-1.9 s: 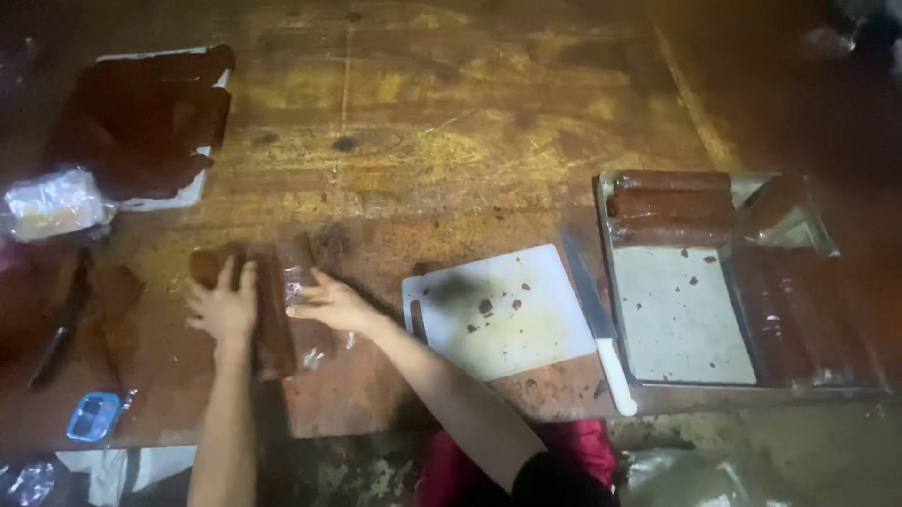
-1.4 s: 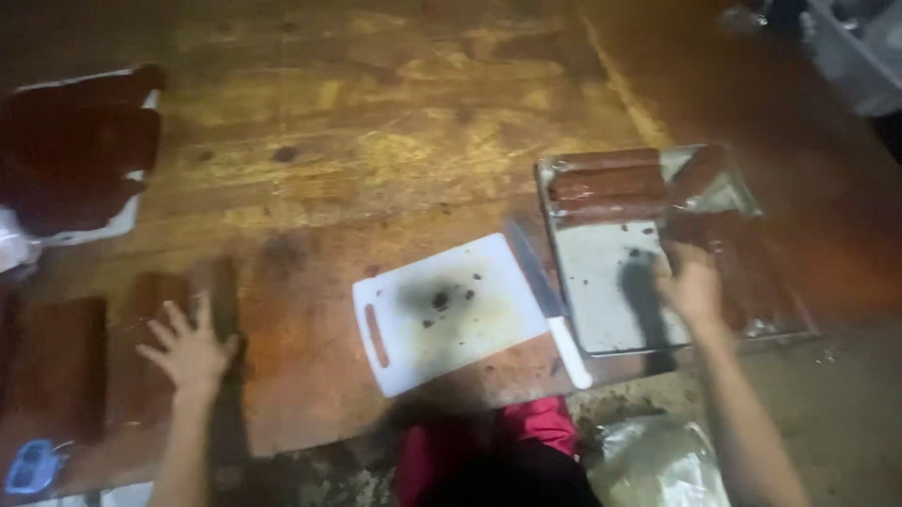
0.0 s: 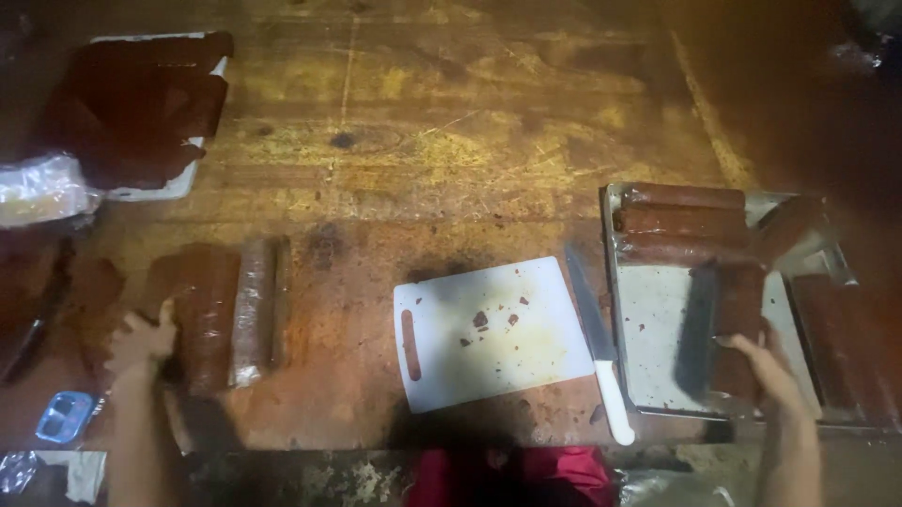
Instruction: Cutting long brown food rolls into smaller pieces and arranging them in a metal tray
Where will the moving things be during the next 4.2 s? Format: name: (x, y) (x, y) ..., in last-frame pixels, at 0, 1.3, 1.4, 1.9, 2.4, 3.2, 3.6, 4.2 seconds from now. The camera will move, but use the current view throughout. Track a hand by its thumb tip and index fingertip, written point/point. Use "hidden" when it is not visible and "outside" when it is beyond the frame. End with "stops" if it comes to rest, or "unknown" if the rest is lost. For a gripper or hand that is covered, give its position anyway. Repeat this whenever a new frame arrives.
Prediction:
long brown roll: (736, 331) (303, 308) stops
long brown roll: (867, 349) (837, 336) (828, 333) (739, 321) (292, 278) (274, 305) stops
long brown roll: (676, 251) (676, 251) (676, 251) (676, 251) (681, 252) (660, 313) (568, 335) (517, 341)
left hand: (168, 299)/(129, 318) (436, 312)/(434, 298) (471, 312)/(476, 298) (623, 341)/(605, 308) (320, 307)/(287, 260) (564, 327)/(561, 311) (600, 323)/(574, 315) (506, 323)/(517, 319)
right hand: (728, 335)/(755, 314) (794, 359)/(886, 349) (790, 359)/(875, 342) (712, 356)/(764, 314) (684, 280)/(693, 239) (641, 353)/(619, 336) (591, 353)/(566, 341) (640, 310)/(610, 293)

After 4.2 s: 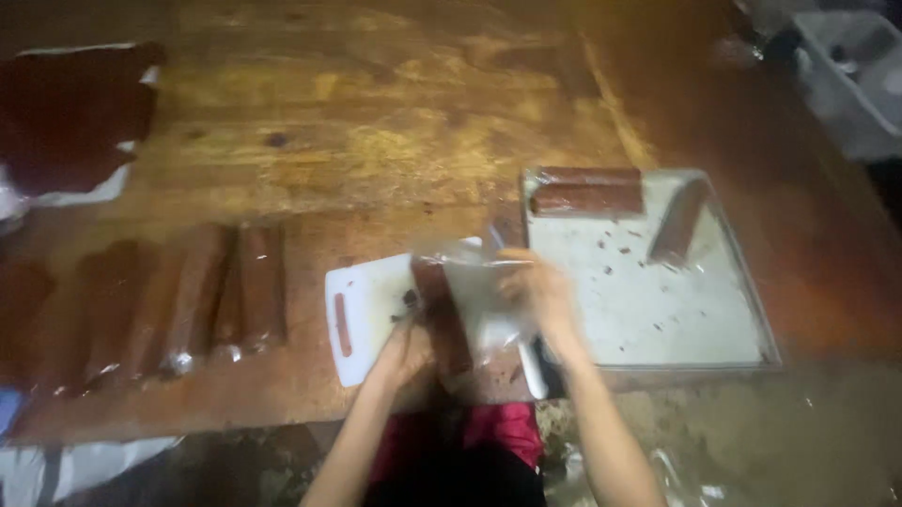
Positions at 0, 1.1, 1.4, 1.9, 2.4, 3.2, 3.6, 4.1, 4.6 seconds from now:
white-handled knife: (521, 327) (521, 327) (520, 312) (512, 308) (425, 367) (545, 338) (558, 378) (530, 367) (495, 299)
long brown roll: (443, 318) (396, 317) (359, 325) (296, 398) (299, 390) (436, 306) (430, 308) (430, 307) (342, 343)
left hand: (430, 301)/(443, 298) (398, 295)/(406, 280) (380, 324)/(367, 302) (308, 393)/(302, 367) (310, 388)/(292, 356) (448, 319)/(444, 297) (351, 327)/(340, 319) (437, 331)/(422, 304) (358, 348)/(351, 344)
right hand: (528, 271)/(505, 260) (637, 487)/(643, 464) (514, 378)/(526, 345) (531, 360)/(529, 333) (475, 405)/(455, 376) (546, 391)/(555, 382) (558, 439)/(565, 432) (533, 424)/(538, 421) (495, 330)/(504, 320)

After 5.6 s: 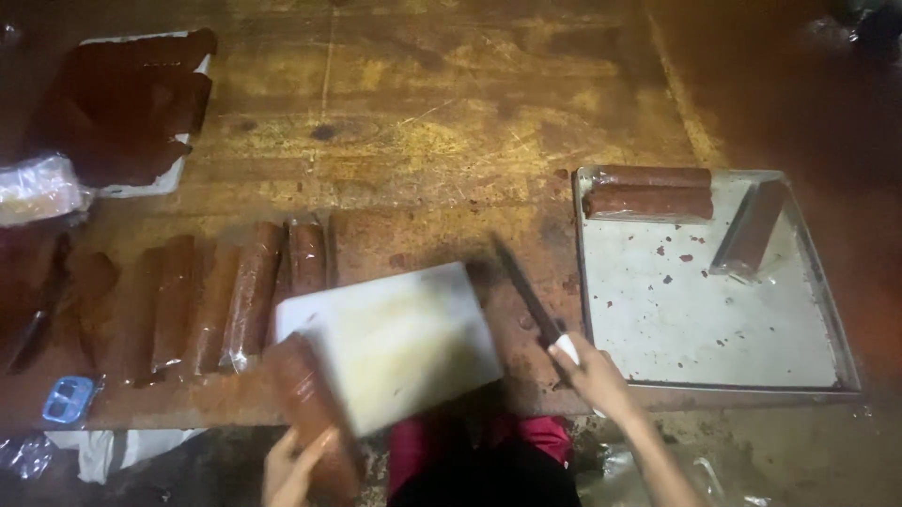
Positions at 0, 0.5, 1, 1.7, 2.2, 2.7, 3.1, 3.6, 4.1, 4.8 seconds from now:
white-handled knife: (541, 315) (525, 226) (620, 283) (572, 336) (558, 330) (585, 358) (547, 328) (525, 271) (559, 377) (509, 277)
white cutting board: (392, 349) hidden hidden (484, 304) stops
long brown roll: (313, 413) hidden hidden (403, 360) (488, 308) stops
right hand: (545, 356)/(550, 357) (521, 250)/(535, 245) (627, 347)/(631, 339) (565, 363)/(565, 352) (561, 377)/(561, 376) (588, 403)/(598, 364) (559, 389)/(563, 348) (534, 324)/(528, 293) (578, 438)/(573, 387) (524, 332)/(517, 295)

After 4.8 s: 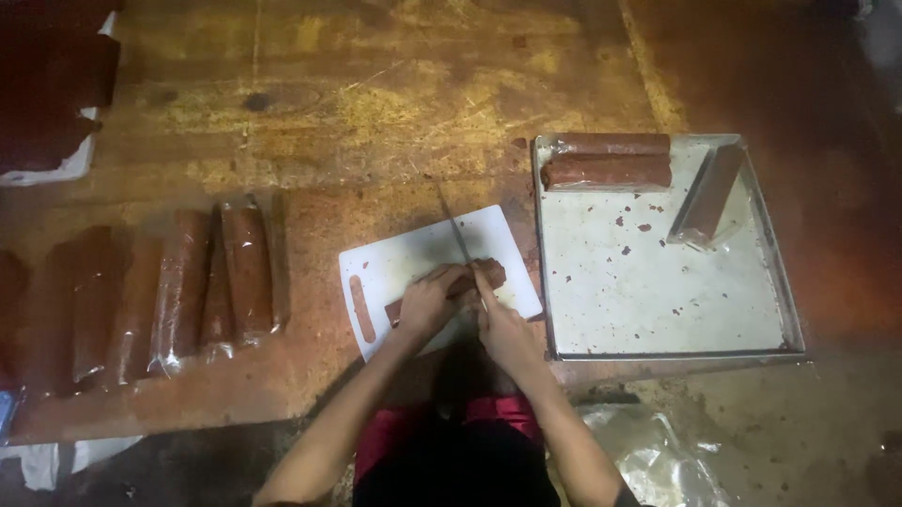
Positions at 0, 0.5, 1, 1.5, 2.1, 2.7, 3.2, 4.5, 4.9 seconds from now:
white-handled knife: (467, 256) (509, 361) (507, 360) (484, 324) (497, 366) (469, 319) (480, 366) (479, 378) (466, 369)
left hand: (472, 293)/(473, 273) (475, 296)/(471, 272) (466, 302)/(465, 280) (468, 302)/(463, 283) (464, 304)/(459, 277) (451, 306)/(449, 282) (452, 301)/(448, 280) (434, 322)/(432, 289) (427, 320)/(426, 296)
right hand: (483, 313)/(476, 275) (529, 432)/(529, 383) (534, 446)/(537, 391) (501, 387)/(497, 339) (523, 446)/(521, 395) (486, 388)/(482, 338) (497, 425)/(498, 377) (509, 471)/(510, 417) (486, 443)/(482, 391)

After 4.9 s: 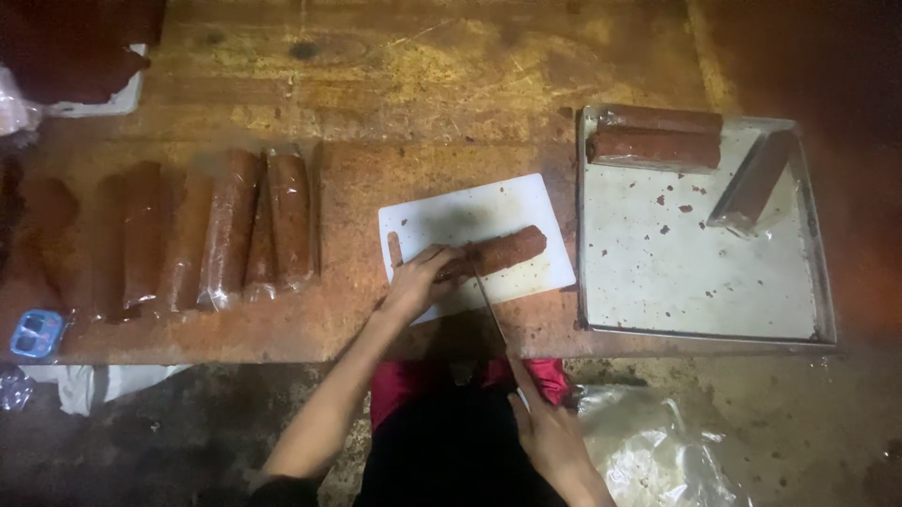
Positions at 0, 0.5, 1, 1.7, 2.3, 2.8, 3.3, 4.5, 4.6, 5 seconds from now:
white-handled knife: (498, 327) (458, 235) (502, 336) (448, 265) (473, 322) (434, 265) (569, 295) (565, 237) stops
long brown roll: (485, 258) (484, 252) (485, 255) (483, 258) (484, 258) (483, 258) (479, 261) (650, 312) stops
left hand: (461, 278)/(461, 255) (463, 279)/(467, 254) (449, 286)/(450, 261) (449, 282)/(453, 259) (439, 287)/(436, 269) (432, 286)/(440, 271) (447, 293)/(431, 254) (594, 310)/(615, 284) (590, 310)/(624, 279) (495, 352)/(521, 325)
right hand: (513, 397)/(512, 349) (471, 296)/(469, 259) (527, 426)/(526, 371) (465, 320)/(463, 280) (502, 400)/(497, 350) (452, 319)/(445, 277) (559, 362)/(578, 315) (702, 337)/(699, 297) (717, 321)/(706, 287) (739, 206)/(769, 194)

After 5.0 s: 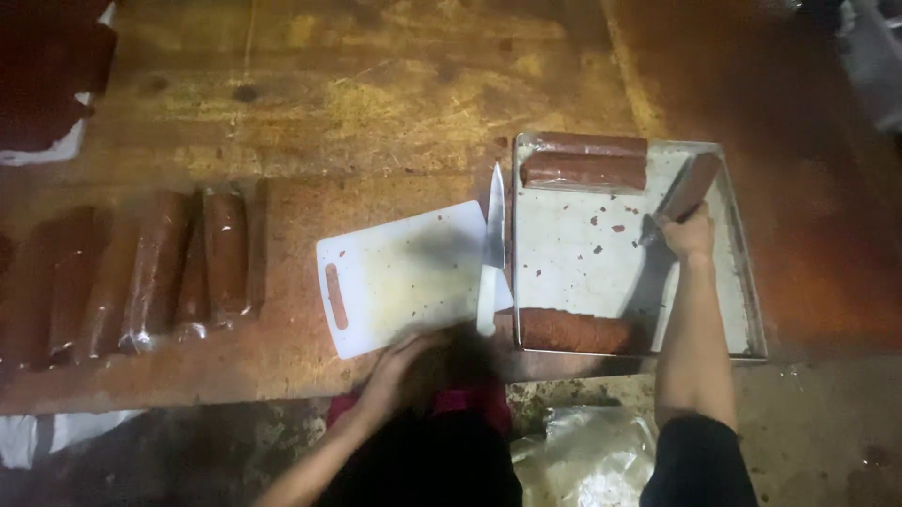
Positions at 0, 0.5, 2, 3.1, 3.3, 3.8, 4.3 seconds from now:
white-handled knife: (493, 253) (493, 253) (493, 253) (480, 337) (477, 333) (459, 284) (464, 330)
long brown roll: (685, 194) (498, 250) (405, 281) stops
left hand: (426, 369)/(449, 340) (490, 288)/(477, 258) (426, 301)/(412, 260) (452, 286)/(460, 276) (452, 285)/(454, 273) (453, 279)/(452, 265) (437, 290)/(444, 271)
right hand: (668, 212)/(695, 199) (512, 318)/(536, 279) (576, 475)/(581, 480) (496, 416)/(502, 372) (489, 421)/(495, 372) (471, 353)/(471, 315) (478, 408)/(481, 358)

